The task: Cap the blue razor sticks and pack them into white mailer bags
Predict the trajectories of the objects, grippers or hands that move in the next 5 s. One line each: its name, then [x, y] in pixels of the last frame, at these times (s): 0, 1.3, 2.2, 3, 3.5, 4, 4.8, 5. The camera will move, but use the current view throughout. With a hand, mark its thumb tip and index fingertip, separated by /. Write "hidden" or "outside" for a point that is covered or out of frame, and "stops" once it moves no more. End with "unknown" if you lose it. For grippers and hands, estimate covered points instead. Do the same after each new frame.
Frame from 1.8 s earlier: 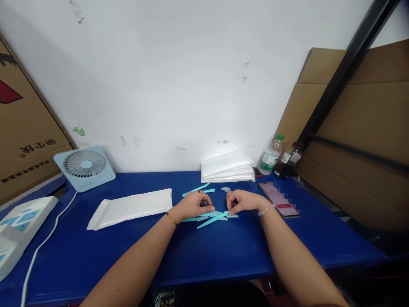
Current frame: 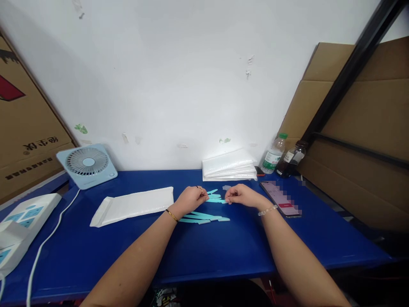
bunch of blue razor sticks: [206, 209] [206, 202] [205, 201] [204, 198] [204, 198] [204, 200] [210, 200] [210, 201]
clear razor cap: hidden hidden hidden [223, 184] [219, 185] [216, 191] hidden hidden
clear razor cap: hidden hidden hidden hidden hidden hidden [232, 201] [224, 205]
left hand: [208, 196]/[206, 201] [207, 203]/[205, 197] [195, 225]/[196, 218] [204, 191]/[201, 194] [205, 190]/[200, 196] [205, 193]/[201, 199] [205, 207]/[203, 207] [205, 207]/[204, 207]
right hand: [227, 200]/[228, 202] [227, 202]/[229, 198] [224, 202]/[224, 202] [227, 185]/[226, 183] [225, 186]/[223, 185] [218, 192]/[217, 190] [236, 202]/[235, 201] [228, 206]/[228, 204]

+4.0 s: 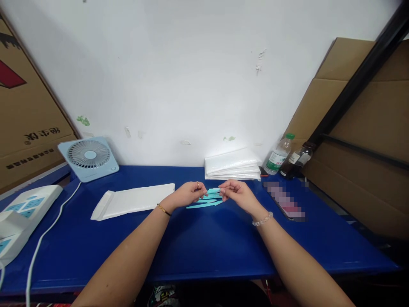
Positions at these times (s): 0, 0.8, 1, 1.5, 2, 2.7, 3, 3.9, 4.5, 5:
clear razor cap: hidden [234, 200] [226, 204] [224, 204] hidden hidden hidden hidden hidden hidden
clear razor cap: hidden hidden hidden hidden [234, 191] [225, 199] [222, 203] hidden hidden hidden
left hand: [209, 192]/[204, 197] [207, 205]/[205, 205] [206, 206]/[206, 206] [205, 207]/[204, 207] [205, 203]/[205, 200] [205, 202]/[205, 207] [205, 203]/[205, 206] [203, 194]/[202, 198] [204, 200]/[203, 203] [203, 199]/[202, 203]
right hand: [222, 191]/[220, 189] [238, 202]/[238, 201] [230, 205]/[230, 204] [229, 205]/[229, 204] [237, 193]/[235, 193] [231, 200]/[230, 201] [228, 204]/[227, 204] [233, 194]/[233, 193] [228, 198]/[227, 201] [228, 199]/[227, 201]

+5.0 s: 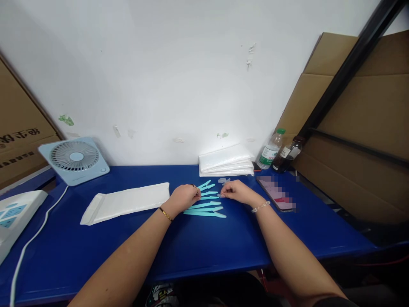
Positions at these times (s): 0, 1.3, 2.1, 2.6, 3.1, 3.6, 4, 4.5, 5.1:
left hand: [198, 197]/[197, 200] [198, 196]/[197, 198] [196, 197]/[196, 199] [201, 196]/[201, 195] [197, 188]/[197, 192] [196, 185]/[197, 188] [198, 186]/[198, 189] [200, 194]/[200, 193] [197, 195]/[197, 198]
right hand: [223, 195]/[222, 198] [224, 193]/[225, 194] [221, 196]/[221, 195] [220, 191]/[219, 190] [223, 181]/[223, 184] [224, 180]/[224, 178] [220, 185]/[220, 182] [229, 179]/[226, 177] [229, 184]/[227, 183]

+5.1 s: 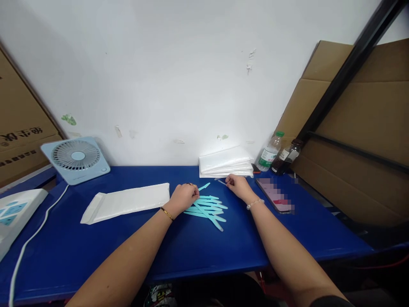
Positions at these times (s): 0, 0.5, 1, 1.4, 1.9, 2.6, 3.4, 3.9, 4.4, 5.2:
clear razor cap: [222, 182] [211, 186] [218, 185] [216, 185] [217, 186] hidden hidden hidden hidden hidden
right hand: [228, 185]/[226, 184] [215, 187]/[211, 185] [222, 184]/[222, 185] [221, 188]/[222, 187] [221, 188]/[223, 187] [224, 185]/[216, 182] [224, 185]/[216, 174] [223, 185]/[215, 176] [226, 184]/[222, 183] [213, 191]/[209, 190]

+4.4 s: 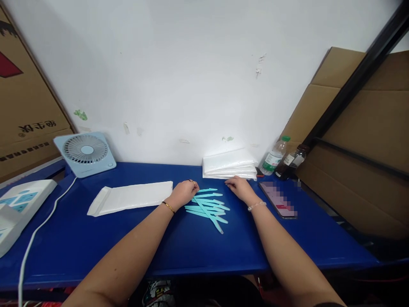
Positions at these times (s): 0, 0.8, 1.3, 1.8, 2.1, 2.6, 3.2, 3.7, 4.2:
white padded mailer bag: [131, 197] [131, 197] [131, 197] [131, 197] [131, 197] [131, 197] [145, 203] [205, 212] [209, 211]
bunch of blue razor sticks: [208, 206] [208, 207] [210, 213] [212, 213] [221, 218] [257, 268] [269, 221] [253, 218] [321, 220]
left hand: [195, 189]/[197, 194] [201, 192]/[201, 194] [205, 217]/[206, 212] [210, 215]/[208, 212] [226, 211]/[224, 210] unknown
right hand: [229, 185]/[225, 184] [216, 192]/[211, 190] [218, 217]/[213, 213] [219, 215]/[214, 209] [224, 199]/[212, 183] [246, 246]/[246, 263] [250, 209]/[243, 206] [229, 219]/[227, 212] [294, 198]/[285, 205]

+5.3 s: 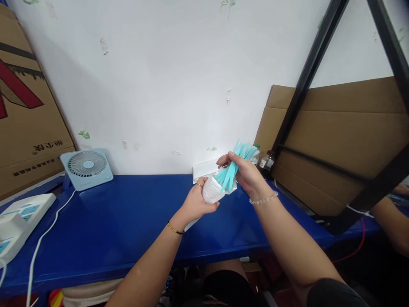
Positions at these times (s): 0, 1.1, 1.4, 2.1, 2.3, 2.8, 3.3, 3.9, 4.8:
white padded mailer bag: [204, 200] [205, 200] [205, 199] [209, 205] [204, 211] [198, 212] [181, 200] [158, 177] [153, 176]
bunch of blue razor sticks: [234, 167] [226, 176] [225, 177] hidden hidden hidden hidden hidden hidden
left hand: [218, 204]/[213, 182] [218, 199]/[213, 180] [219, 200]/[215, 179] [217, 215]/[215, 190] [213, 220]/[210, 194] [208, 228]/[212, 209] [182, 208]/[188, 198] [151, 178]/[157, 176] [158, 181]/[163, 172]
right hand: [230, 152]/[223, 163] [216, 170]/[212, 165] [225, 159]/[215, 158] [227, 193]/[222, 185] [226, 196]/[222, 193] [216, 223]/[215, 205] [225, 220]/[225, 202] [223, 220]/[221, 206] [236, 170]/[240, 166]

